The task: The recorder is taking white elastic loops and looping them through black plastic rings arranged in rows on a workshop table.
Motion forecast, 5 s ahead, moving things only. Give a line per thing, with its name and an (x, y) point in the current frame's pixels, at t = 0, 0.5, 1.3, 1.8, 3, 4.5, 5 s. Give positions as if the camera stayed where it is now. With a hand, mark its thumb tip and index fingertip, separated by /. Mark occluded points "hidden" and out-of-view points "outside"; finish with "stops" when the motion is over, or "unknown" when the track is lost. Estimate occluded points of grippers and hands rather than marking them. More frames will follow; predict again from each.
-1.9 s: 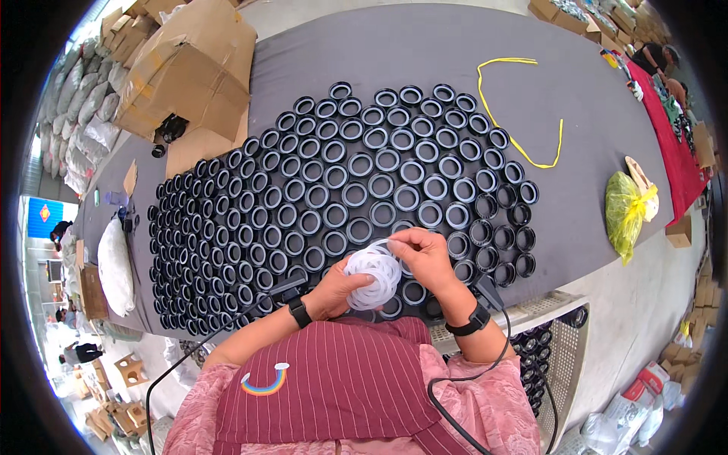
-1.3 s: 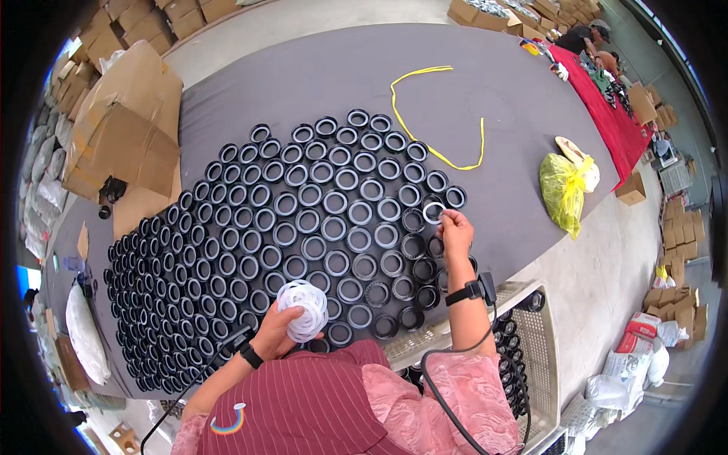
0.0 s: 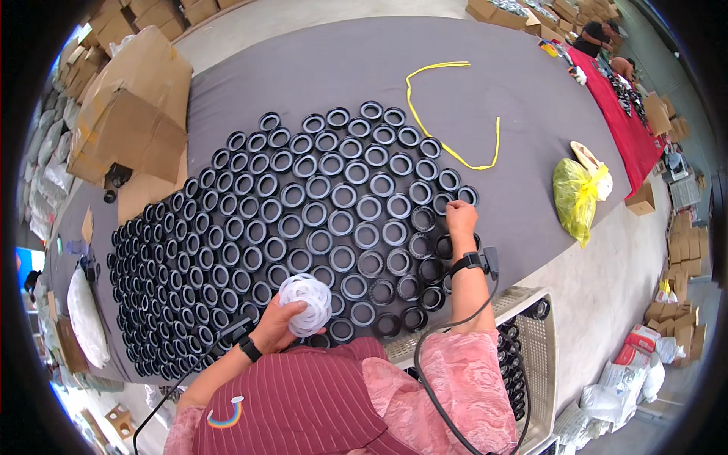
white elastic loop: hidden (318, 290) (457, 229) (429, 218) stops
white elastic loop: hidden hidden hidden hidden hidden (316, 302) (418, 237)
right hand: (452, 205)/(453, 203) (330, 289)/(329, 278) (464, 229)/(463, 227) (437, 220)/(437, 216) (471, 219)/(476, 223) (331, 294)/(335, 285) (432, 238)/(430, 239)

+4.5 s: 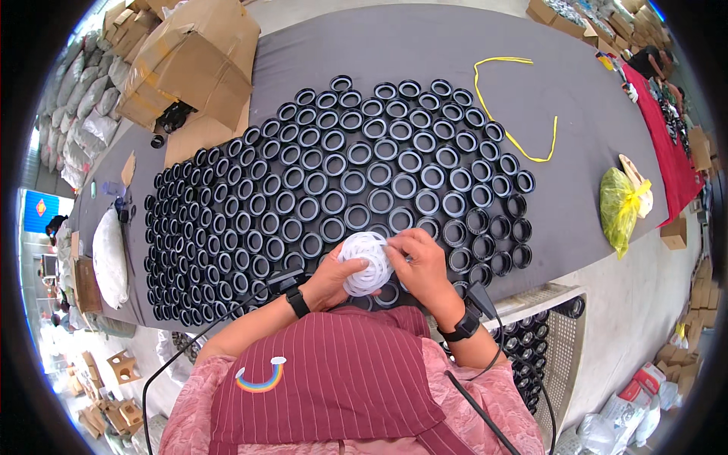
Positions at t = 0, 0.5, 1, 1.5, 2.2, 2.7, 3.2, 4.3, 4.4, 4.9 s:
bundle of white elastic loops: (365, 263) (352, 259) (352, 257) (367, 262) (349, 259) (352, 258) (355, 263) stops
white elastic loop: (379, 249) (476, 211) (515, 204) stops
white elastic loop: hidden hidden hidden hidden (456, 230) (475, 220) stops
left hand: (366, 263)/(372, 242) (351, 257)/(359, 240) (353, 254)/(361, 240) (364, 262)/(373, 245) (351, 258)/(355, 241) (353, 258)/(359, 241) (357, 260)/(364, 245) stops
right hand: (389, 248)/(394, 240) (487, 215)/(485, 216) (522, 211)/(522, 210) (472, 211)/(474, 212) (470, 230)/(467, 232) (482, 224)/(483, 222) (482, 223)/(481, 222) (504, 228)/(500, 229) stops

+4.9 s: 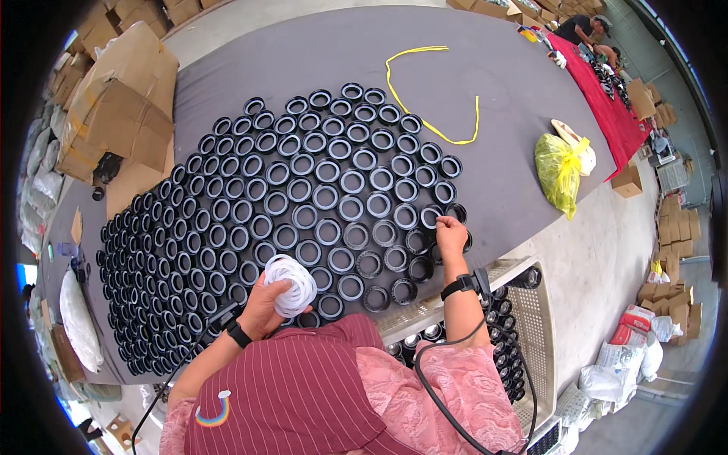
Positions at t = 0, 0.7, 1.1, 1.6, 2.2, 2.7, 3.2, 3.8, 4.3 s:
bundle of white elastic loops: (289, 286) (291, 289) (303, 289) (305, 295) (298, 292) (298, 290) (304, 286) (285, 277) (284, 278)
white elastic loop: hidden hidden hidden (345, 246) (455, 212) stops
white elastic loop: hidden hidden hidden hidden hidden hidden (310, 276) (375, 248) (460, 234)
left hand: (289, 282)/(292, 264) (291, 289)/(295, 268) (306, 289)/(309, 267) (308, 294)/(315, 274) (300, 289)/(305, 271) (300, 287)/(305, 269) (305, 284)/(309, 259) (287, 274)/(287, 255) (288, 276)/(288, 257)
right hand: (440, 221)/(439, 218) (435, 215)/(437, 210) (383, 232)/(386, 227) (361, 238)/(360, 240) (463, 218)/(464, 215) (458, 220)/(460, 218) (323, 272)/(325, 266) (392, 248)/(391, 250) (472, 240)/(471, 239)

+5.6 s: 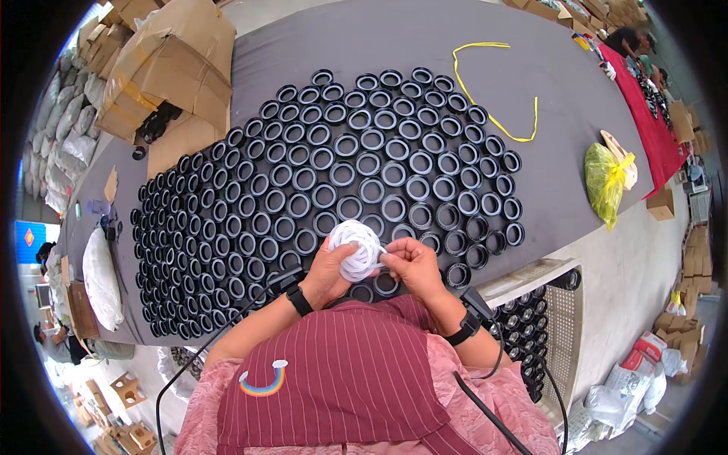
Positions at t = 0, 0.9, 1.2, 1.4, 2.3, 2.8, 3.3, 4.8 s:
white elastic loop: (373, 255) (449, 215) stops
white elastic loop: hidden hidden hidden hidden (389, 239) (422, 216) stops
right hand: (383, 257)/(386, 250) (457, 221)/(457, 220) (455, 223)/(456, 221) (453, 221)/(455, 220) (405, 238)/(406, 236) (434, 219)/(434, 221) (411, 223)/(414, 226) (442, 239)/(443, 240)

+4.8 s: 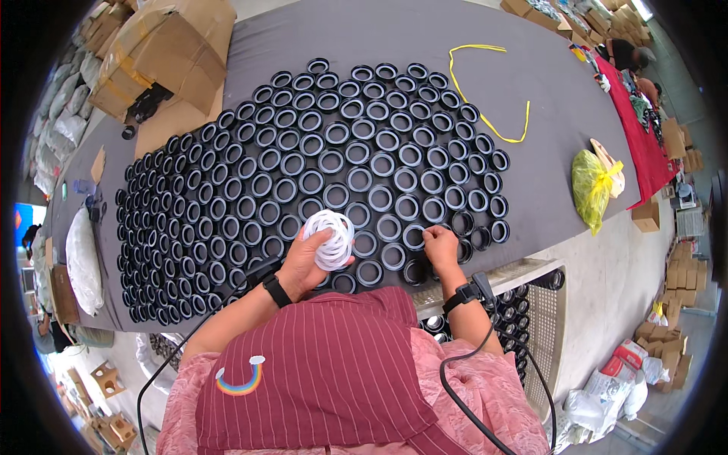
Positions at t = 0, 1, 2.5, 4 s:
bundle of white elastic loops: (329, 240) (341, 244) (337, 247) (345, 254)
white elastic loop: hidden (350, 240) (413, 273) (414, 273)
left hand: (330, 231)/(333, 218) (342, 234)/(344, 220) (338, 235)/(344, 224) (352, 253)/(356, 232)
right hand: (425, 232)/(426, 234) (354, 244)/(361, 239) (414, 263)/(419, 261) (449, 263)/(452, 263)

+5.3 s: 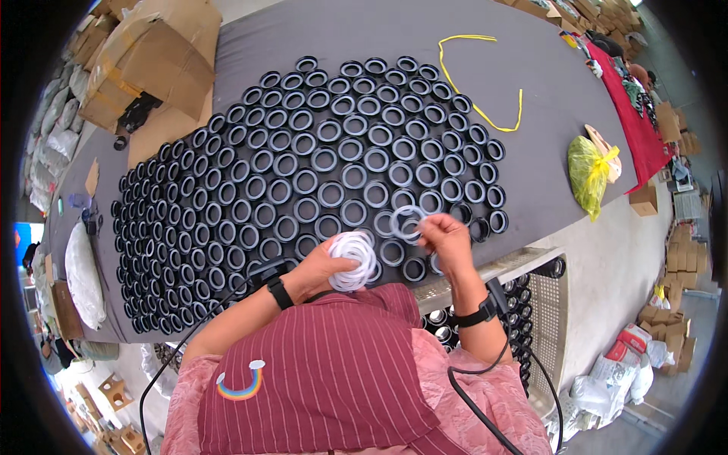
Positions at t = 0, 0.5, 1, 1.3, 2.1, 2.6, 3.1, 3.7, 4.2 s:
white elastic loop: (408, 222) (441, 231) stops
white elastic loop: hidden hidden hidden hidden (382, 226) (466, 217) stops
right hand: (422, 223)/(421, 223) (448, 229)/(450, 230) (447, 226)/(448, 227) (449, 228)/(453, 229) (397, 222)/(396, 223) (477, 216)/(477, 216) (470, 216)/(470, 215) (469, 216)/(469, 216) (390, 241)/(390, 235)

